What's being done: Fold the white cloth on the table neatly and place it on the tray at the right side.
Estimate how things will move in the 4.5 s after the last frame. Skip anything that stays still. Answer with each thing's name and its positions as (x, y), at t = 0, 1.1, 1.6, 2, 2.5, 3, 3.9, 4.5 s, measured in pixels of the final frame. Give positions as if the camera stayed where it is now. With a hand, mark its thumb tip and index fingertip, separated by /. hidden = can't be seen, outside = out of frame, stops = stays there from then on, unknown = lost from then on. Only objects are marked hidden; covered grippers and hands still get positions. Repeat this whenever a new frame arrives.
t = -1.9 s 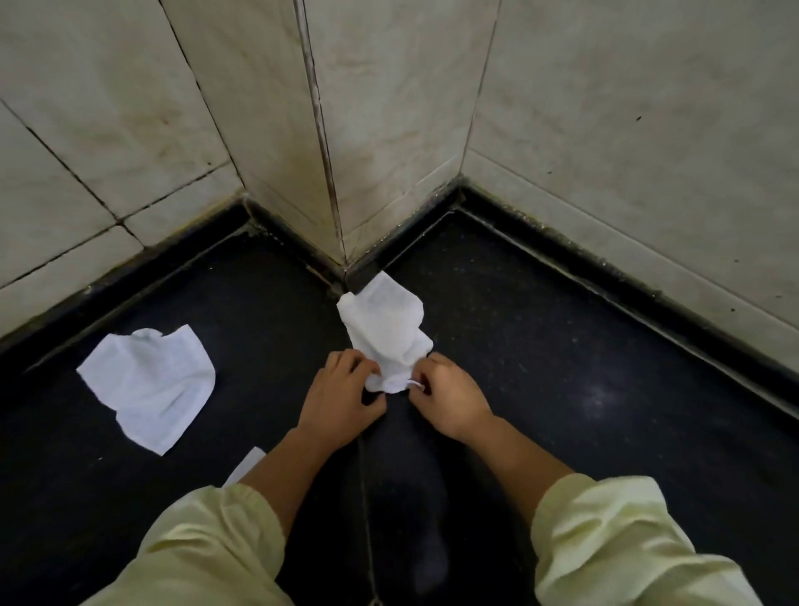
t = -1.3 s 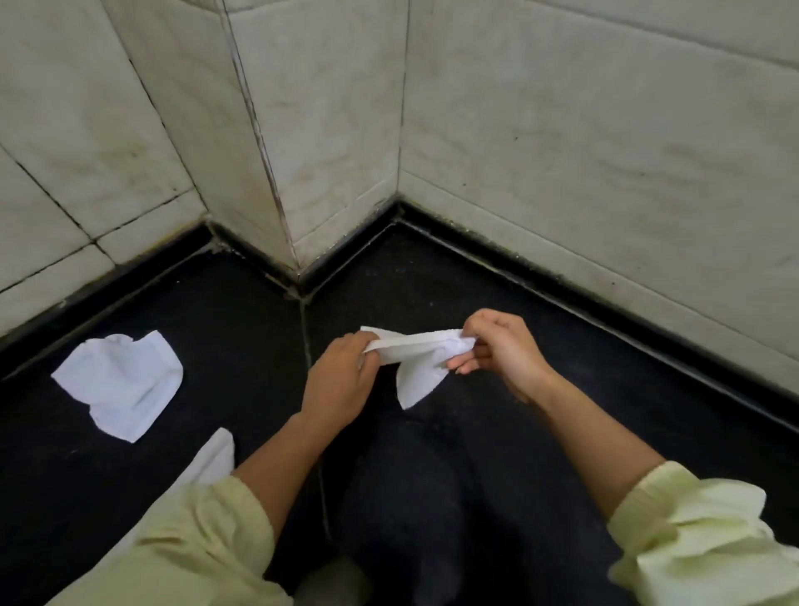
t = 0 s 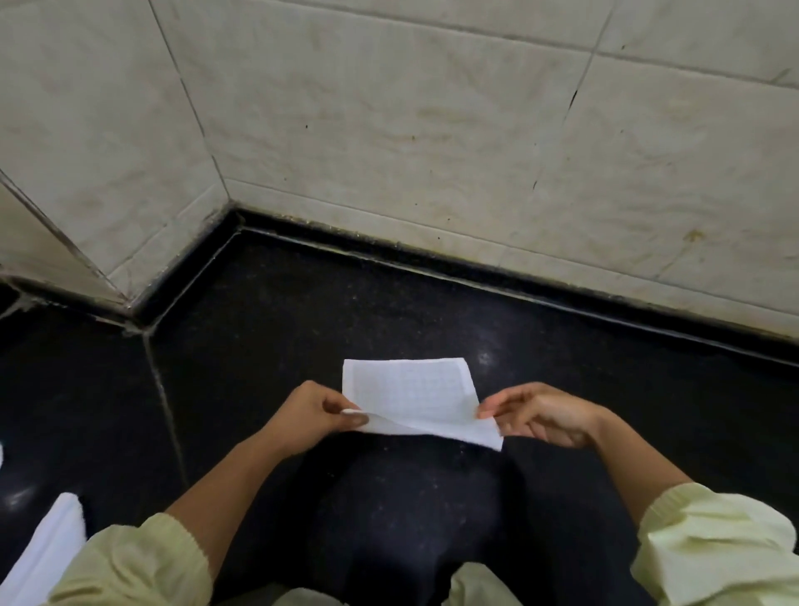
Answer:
white cloth: (415, 402) (410, 392) (406, 389) (407, 385) (408, 388) (408, 389) (373, 382) (371, 381)
left hand: (367, 420)/(364, 418) (362, 368)/(356, 377) (356, 365)/(341, 372) (361, 388)/(333, 373) (360, 402)/(341, 378) (361, 403)/(344, 381) (348, 393)/(342, 380) (335, 384)/(341, 384)
right hand: (508, 432)/(480, 416) (468, 375)/(470, 393) (462, 364)/(473, 381) (463, 384)/(488, 399) (467, 406)/(480, 415) (464, 390)/(470, 390) (365, 388)/(373, 387) (352, 397)/(353, 397)

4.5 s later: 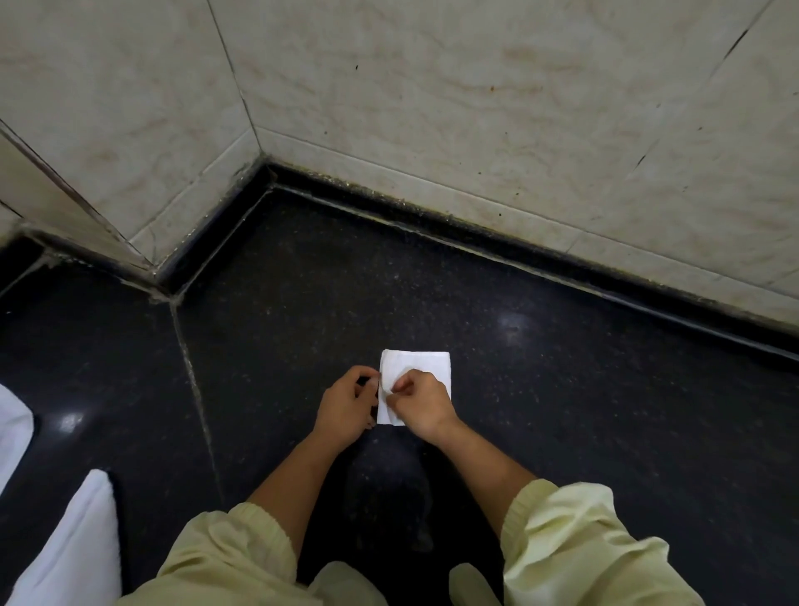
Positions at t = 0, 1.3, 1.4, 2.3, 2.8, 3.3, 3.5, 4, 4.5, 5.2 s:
white cloth: (413, 377) (427, 381) (439, 389) (718, 528) outside outside hidden hidden hidden hidden
left hand: (373, 378)/(380, 378) (403, 369)/(408, 377) (417, 377)/(419, 380) (666, 488)/(666, 470) outside outside outside unknown
right hand: (391, 394)/(391, 393) (441, 370)/(448, 368) (452, 376)/(456, 372) (748, 554)/(754, 536) outside outside unknown

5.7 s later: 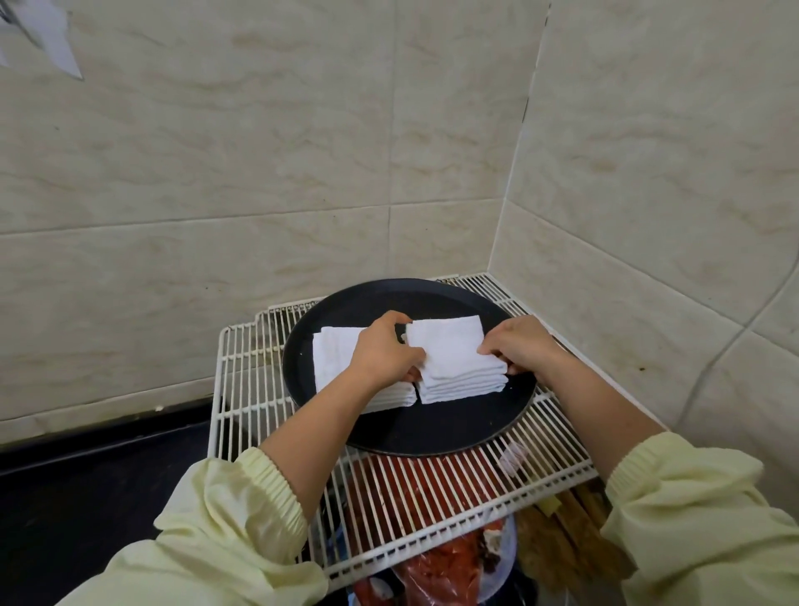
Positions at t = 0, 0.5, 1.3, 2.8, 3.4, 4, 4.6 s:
white cloth: (449, 347) (468, 345) hidden hidden hidden hidden hidden
left hand: (418, 354)/(411, 321) (309, 343)/(309, 331) outside unknown
right hand: (485, 353)/(483, 352) (363, 330)/(365, 325) outside unknown

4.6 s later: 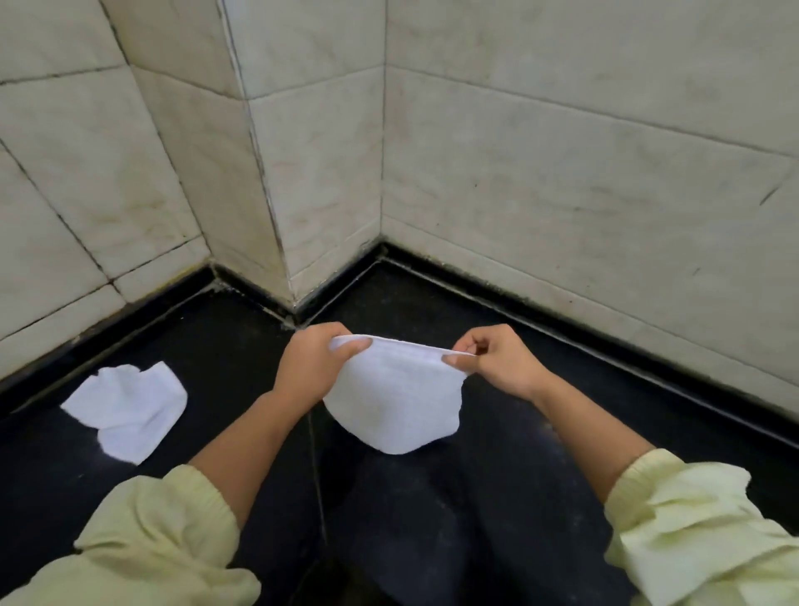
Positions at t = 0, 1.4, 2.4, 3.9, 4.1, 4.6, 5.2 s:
white cloth: (396, 391) (494, 421) (488, 404) (484, 411) (480, 405) (443, 393) (441, 392)
left hand: (365, 335)/(353, 351) (430, 422)/(430, 427) (423, 385)/(414, 395) (421, 427)/(405, 416) (417, 425)/(406, 418) (414, 424)/(410, 421) (402, 420)/(410, 420)
right hand: (445, 359)/(455, 364) (546, 455)/(547, 457) (537, 410)/(542, 420) (538, 444)/(537, 454) (525, 422)/(524, 423) (438, 410)/(438, 405) (422, 412)/(422, 426)

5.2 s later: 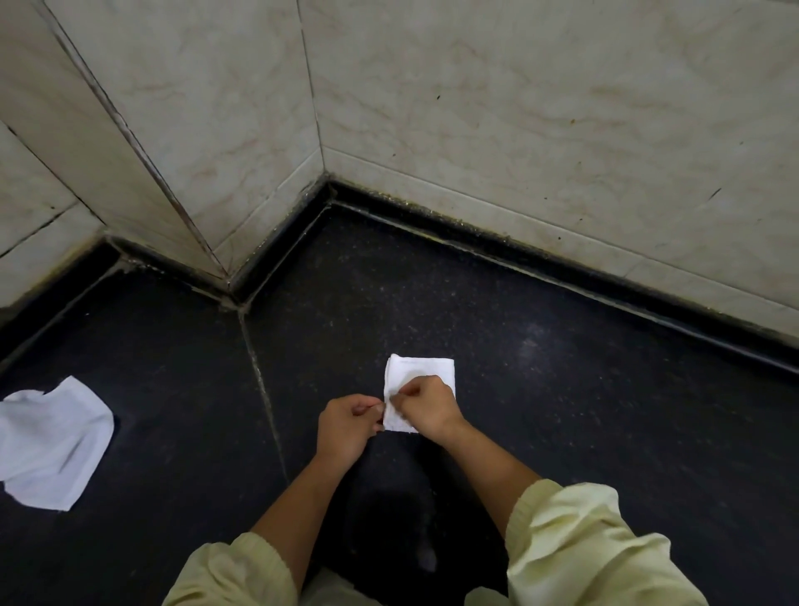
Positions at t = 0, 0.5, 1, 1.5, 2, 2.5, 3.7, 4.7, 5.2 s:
white cloth: (417, 387) (422, 395) (419, 395) (447, 374) (549, 437) outside hidden outside outside
left hand: (377, 407)/(385, 407) (393, 400)/(383, 382) (388, 410)/(380, 379) (426, 375)/(433, 377) (524, 430)/(528, 406) outside unknown
right hand: (398, 395)/(400, 410) (459, 390)/(462, 394) (435, 383)/(439, 382) (462, 360)/(463, 354) (584, 447)/(578, 428) outside unknown

